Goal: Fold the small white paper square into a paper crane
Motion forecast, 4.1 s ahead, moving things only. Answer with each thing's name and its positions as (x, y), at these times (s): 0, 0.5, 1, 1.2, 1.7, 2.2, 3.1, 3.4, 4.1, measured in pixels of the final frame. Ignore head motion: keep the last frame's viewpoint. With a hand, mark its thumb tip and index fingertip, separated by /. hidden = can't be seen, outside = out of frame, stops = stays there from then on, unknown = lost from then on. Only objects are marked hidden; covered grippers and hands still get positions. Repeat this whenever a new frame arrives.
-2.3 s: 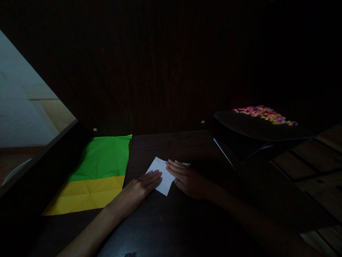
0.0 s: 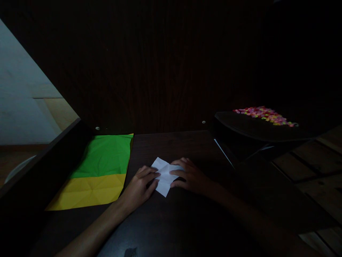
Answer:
white origami paper: (165, 176) (165, 178) (165, 178) (164, 181) (162, 187) (160, 189) (160, 190) stops
left hand: (158, 179)/(163, 176) (158, 184)/(168, 177) (160, 183)/(165, 181) (159, 182)/(161, 180) (163, 184)/(167, 185) (165, 187)/(169, 187) (162, 185)/(163, 189) (160, 182)/(160, 186) (159, 174)/(159, 182)
right hand: (171, 187)/(170, 176) (169, 184)/(167, 178) (170, 182)/(169, 177) (170, 180)/(168, 171) (169, 185)/(164, 177) (169, 186)/(167, 184) (173, 183)/(174, 183) (177, 178)/(177, 180) (180, 171)/(181, 172)

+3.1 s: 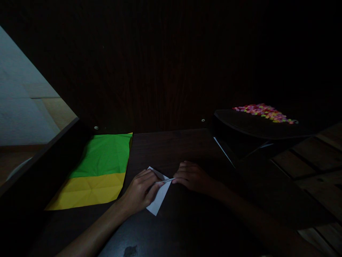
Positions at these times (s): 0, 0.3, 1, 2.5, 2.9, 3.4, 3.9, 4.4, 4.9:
white origami paper: (160, 189) (159, 189) (160, 191) (169, 195) (169, 194) (166, 193) (165, 185) (163, 188) (163, 188)
left hand: (161, 184)/(162, 187) (159, 181)/(160, 184) (158, 173)/(158, 180) (166, 181)/(166, 182) (164, 177)/(165, 180) (164, 177)/(164, 177) (161, 174)/(156, 162) (162, 175)/(152, 160) (158, 175)/(158, 173)
right hand: (173, 181)/(174, 182) (176, 176)/(176, 178) (179, 170)/(180, 170) (168, 182)/(171, 176) (169, 182)/(172, 169) (170, 183)/(170, 168) (173, 175)/(173, 172) (176, 186)/(169, 178) (180, 188)/(170, 175)

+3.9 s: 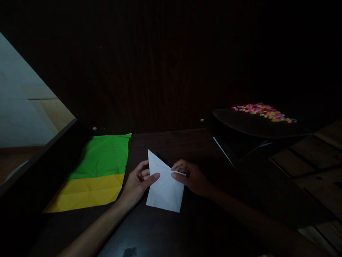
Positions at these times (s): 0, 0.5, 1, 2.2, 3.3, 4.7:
white origami paper: (165, 185) (162, 188) (163, 188) (169, 178) (162, 185) (165, 185)
left hand: (161, 174)/(156, 163) (161, 176)/(151, 161) (158, 175)/(157, 173) (166, 195)/(164, 166) (157, 174)/(158, 177) (159, 186)/(164, 175)
right hand: (172, 175)/(173, 172) (175, 186)/(168, 178) (180, 188)/(170, 176) (178, 175)/(172, 168) (176, 184)/(170, 176) (170, 181)/(174, 178)

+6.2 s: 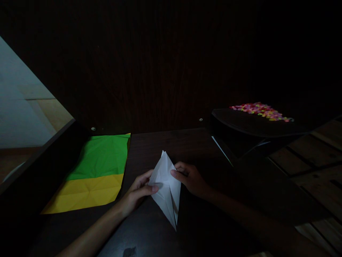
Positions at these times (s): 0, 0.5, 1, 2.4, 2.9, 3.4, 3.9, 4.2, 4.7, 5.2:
white origami paper: (166, 188) (166, 186) (168, 186) (171, 184) (172, 183) (168, 182) (167, 182) (166, 183) stops
left hand: (158, 189)/(165, 176) (150, 183)/(164, 172) (147, 196)/(166, 170) (157, 186)/(166, 170) (161, 188)/(166, 171) (163, 183)/(166, 174) (163, 182)/(165, 174) (164, 181)/(165, 173) (164, 181)/(163, 173) (165, 184)/(164, 181)
right hand: (171, 172)/(173, 176) (169, 179)/(173, 174) (169, 182)/(172, 171) (170, 177)/(169, 168) (169, 179)/(169, 170) (167, 180)/(166, 171) (168, 179)/(165, 171) (168, 180)/(166, 172) (167, 184)/(165, 172) (166, 188)/(165, 174)

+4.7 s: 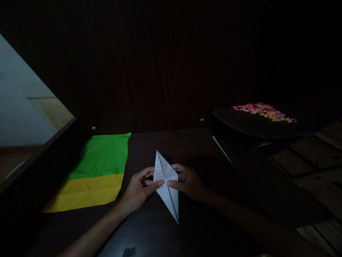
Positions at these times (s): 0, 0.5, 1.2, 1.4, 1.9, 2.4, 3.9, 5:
white origami paper: (166, 185) (167, 186) (165, 181) (164, 181) (165, 183) (166, 183) (165, 192) (167, 211)
left hand: (164, 182)/(163, 173) (166, 184)/(165, 182) (162, 180)/(161, 174) (163, 180)/(161, 173) (163, 181)/(162, 176) (163, 183)/(163, 174) (165, 186)/(162, 167) (172, 201)/(172, 204)
right hand: (167, 185)/(166, 173) (167, 189)/(165, 174) (166, 196)/(165, 172) (166, 194)/(165, 173) (167, 183)/(167, 177) (168, 180)/(167, 175) (166, 186)/(165, 183) (165, 183)/(174, 192)

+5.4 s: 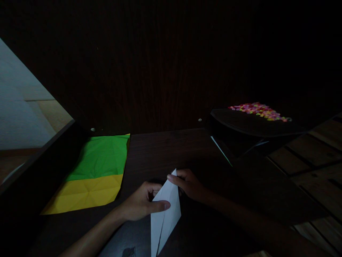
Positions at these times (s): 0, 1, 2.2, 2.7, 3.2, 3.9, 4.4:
white origami paper: (166, 212) (161, 209) (165, 195) (168, 179) (167, 162) (163, 159) (163, 160)
left hand: (171, 207)/(167, 208) (166, 189)/(161, 204) (169, 200)/(167, 194) (165, 193)/(165, 181) (153, 170)/(149, 166) (142, 161)/(141, 159) (144, 162)/(141, 158)
right hand: (167, 176)/(174, 190) (171, 170)/(162, 174) (179, 159)/(168, 162) (185, 151)/(175, 156) (188, 148)/(183, 152) (183, 152)/(181, 155) (182, 154)/(182, 156)

